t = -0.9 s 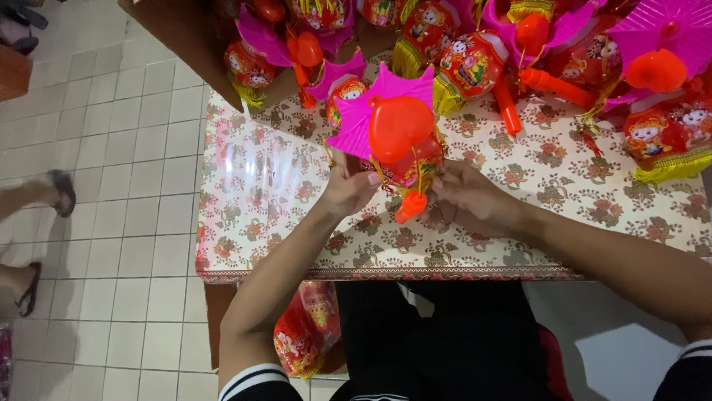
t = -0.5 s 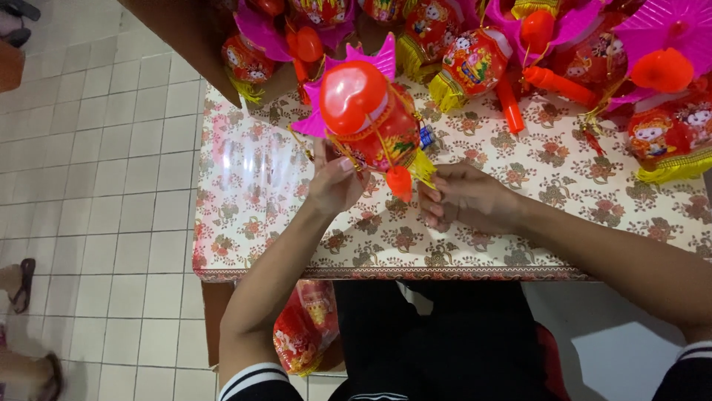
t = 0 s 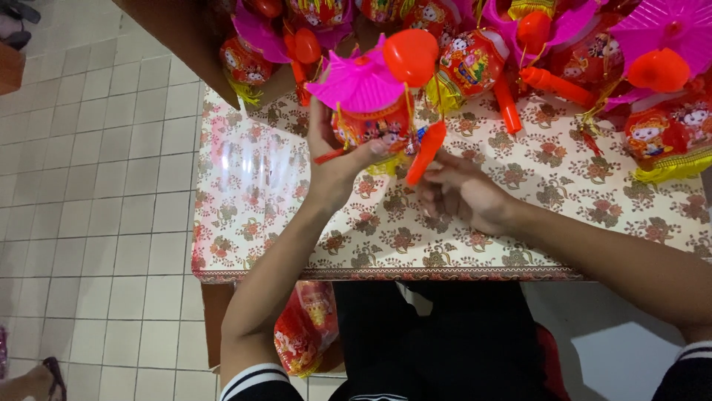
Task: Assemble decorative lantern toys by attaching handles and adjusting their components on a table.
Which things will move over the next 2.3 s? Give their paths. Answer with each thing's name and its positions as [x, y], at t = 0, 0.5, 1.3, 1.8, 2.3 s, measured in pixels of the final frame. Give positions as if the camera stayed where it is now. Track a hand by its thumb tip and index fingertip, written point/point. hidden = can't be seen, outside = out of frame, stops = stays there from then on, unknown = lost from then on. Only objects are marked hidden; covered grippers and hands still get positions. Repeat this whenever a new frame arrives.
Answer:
red toy lantern with pink roof and yellow fringe: [370, 111] [393, 123] [390, 124] [402, 132] [385, 120]
left hand: [384, 147]/[334, 74] [413, 165]/[382, 104] [411, 160]/[380, 107] [430, 182]/[394, 115] [412, 163]/[369, 106]
right hand: [431, 173]/[413, 158] [432, 161]/[415, 163] [429, 191]/[419, 197] [415, 192]/[404, 157] [419, 196]/[409, 174]

